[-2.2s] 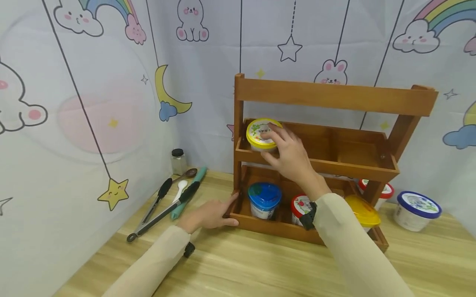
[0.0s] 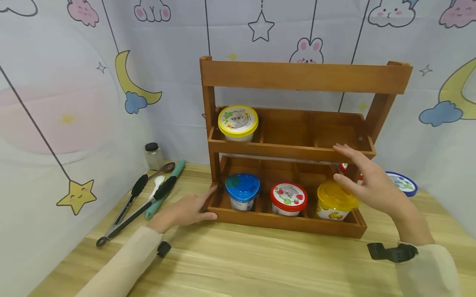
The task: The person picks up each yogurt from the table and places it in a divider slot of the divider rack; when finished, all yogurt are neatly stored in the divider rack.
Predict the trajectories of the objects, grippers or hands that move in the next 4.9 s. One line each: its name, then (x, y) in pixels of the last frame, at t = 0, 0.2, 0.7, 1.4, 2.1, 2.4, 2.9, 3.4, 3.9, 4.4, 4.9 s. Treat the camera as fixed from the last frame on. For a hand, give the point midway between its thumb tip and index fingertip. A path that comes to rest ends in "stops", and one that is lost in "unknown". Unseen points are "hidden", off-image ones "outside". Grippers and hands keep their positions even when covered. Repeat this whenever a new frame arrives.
yogurt cup with dark blue rimmed white lid: (402, 184) (402, 184) (402, 184) (396, 193) (390, 190) (386, 190) (389, 191) (399, 175) (410, 169) (408, 156) (357, 141)
right hand: (327, 162) (345, 164) (373, 162) (384, 183) (379, 197) (376, 198) (378, 193) (389, 178) (400, 173) (399, 165) (352, 155)

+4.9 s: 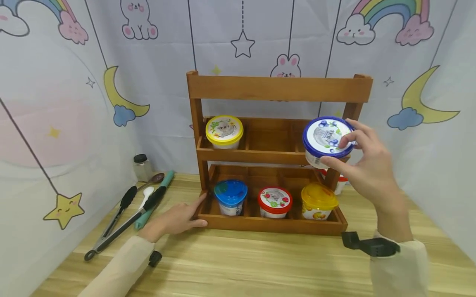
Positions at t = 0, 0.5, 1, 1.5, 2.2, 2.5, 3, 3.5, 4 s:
yogurt cup with dark blue rimmed white lid: (328, 142) (292, 131) (283, 133) (277, 133) stops
right hand: (327, 155) (288, 146) (278, 142) (277, 142) (284, 140) (286, 144) (289, 154) (293, 158) (318, 161)

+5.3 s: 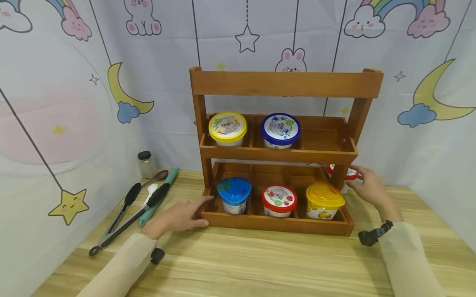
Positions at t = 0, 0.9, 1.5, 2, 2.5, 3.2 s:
strawberry yogurt cup with red rimmed lid: (345, 177) (346, 176) (359, 185) (369, 183) (365, 185) (348, 129)
right hand: (341, 173) (340, 177) (358, 178) (365, 173) (368, 172) (359, 129)

